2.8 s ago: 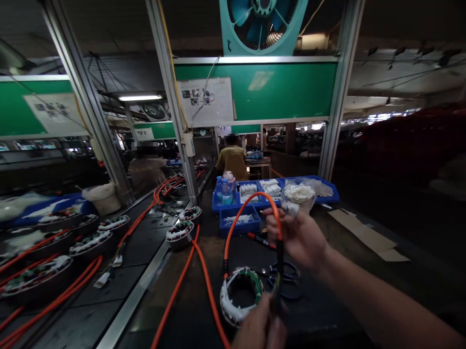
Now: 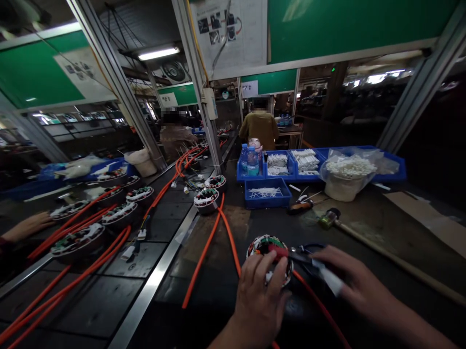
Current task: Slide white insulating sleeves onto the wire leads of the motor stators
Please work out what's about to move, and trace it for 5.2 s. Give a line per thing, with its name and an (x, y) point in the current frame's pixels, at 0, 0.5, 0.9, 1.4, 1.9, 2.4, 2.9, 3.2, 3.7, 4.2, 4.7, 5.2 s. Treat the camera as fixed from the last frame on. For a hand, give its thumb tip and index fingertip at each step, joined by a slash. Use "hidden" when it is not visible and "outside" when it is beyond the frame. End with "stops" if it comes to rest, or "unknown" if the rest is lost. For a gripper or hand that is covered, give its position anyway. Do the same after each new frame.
red and black marker: (300, 258) (324, 315) (313, 246) (305, 230) (264, 214) (212, 181) (223, 173) (228, 171) (225, 174) (232, 227) (299, 230) (311, 229)
red marker cap: (278, 250) (260, 283) (239, 321) (212, 286) (202, 241) (203, 242) (204, 242) (204, 239) (205, 236) (217, 244) (272, 222) (294, 220)
right hand: (324, 271)/(308, 255) (311, 310)/(306, 315) (299, 248)/(294, 249) (294, 232)/(291, 227) (256, 215)/(255, 211) (204, 185)/(207, 186) (213, 176)/(215, 176) (222, 171)/(223, 171) (215, 176)/(218, 179) (217, 221)/(223, 229) (292, 237)/(287, 225) (328, 245)/(325, 228)

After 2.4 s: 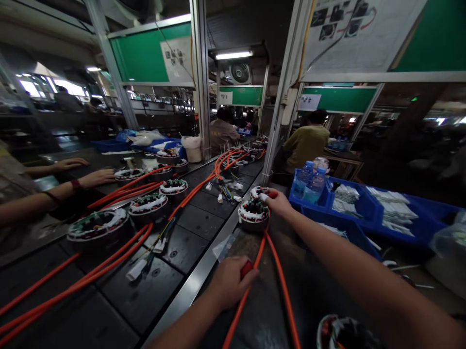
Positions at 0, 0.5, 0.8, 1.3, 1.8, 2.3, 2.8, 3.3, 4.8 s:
motor stator with orange cable: (346, 335) (346, 335) (346, 335) (346, 335) (346, 335) (346, 335) outside (241, 235) (241, 242)
red and black marker: (268, 193) (282, 187) (284, 186) (291, 192) (313, 284) outside (410, 325) (397, 318) (397, 318)
red marker cap: (246, 269) (247, 269) (247, 265) (249, 260) (276, 288) (376, 302) (374, 291) (366, 287) (366, 287)
left hand: (256, 269)/(249, 277) (257, 269)/(249, 277) (256, 267)/(256, 265) (253, 264)/(250, 269) (281, 307)/(282, 289) outside outside (256, 256)/(247, 243) unknown
right hand: (261, 196)/(262, 197) (273, 188)/(273, 188) (280, 185)/(281, 185) (284, 191)/(283, 195) (316, 280)/(315, 292) outside/(422, 333) outside/(449, 343) outside/(432, 344) outside/(433, 347)

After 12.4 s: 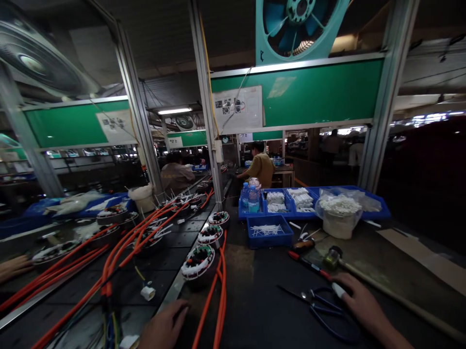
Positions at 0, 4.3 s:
left hand: (183, 310)/(189, 307) (209, 296)/(215, 290)
right hand: (342, 294)/(328, 277) (305, 310)/(287, 286)

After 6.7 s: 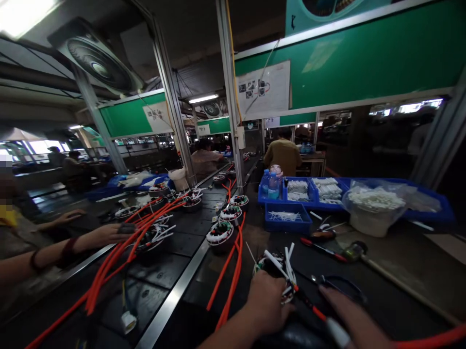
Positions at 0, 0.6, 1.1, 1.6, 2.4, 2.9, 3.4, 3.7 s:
stator with white sleeved leads and orange cable: (274, 279) (277, 286) (276, 283) (277, 284) (282, 284) stops
thin white cable tie: hidden hidden hidden hidden (318, 335) (316, 337) (300, 301) (299, 303)
left hand: (295, 312)/(285, 293) (300, 314)/(293, 288) (301, 302)/(291, 285) (302, 308)/(294, 295) (278, 304)/(263, 266) (278, 312)/(277, 279) (288, 293)/(301, 293) (295, 296)/(302, 296)
right hand: (335, 320)/(322, 294) (320, 306)/(303, 293) (372, 201)/(369, 202) (377, 204)/(376, 194) outside outside (299, 311)/(302, 305) (301, 315)/(305, 308)

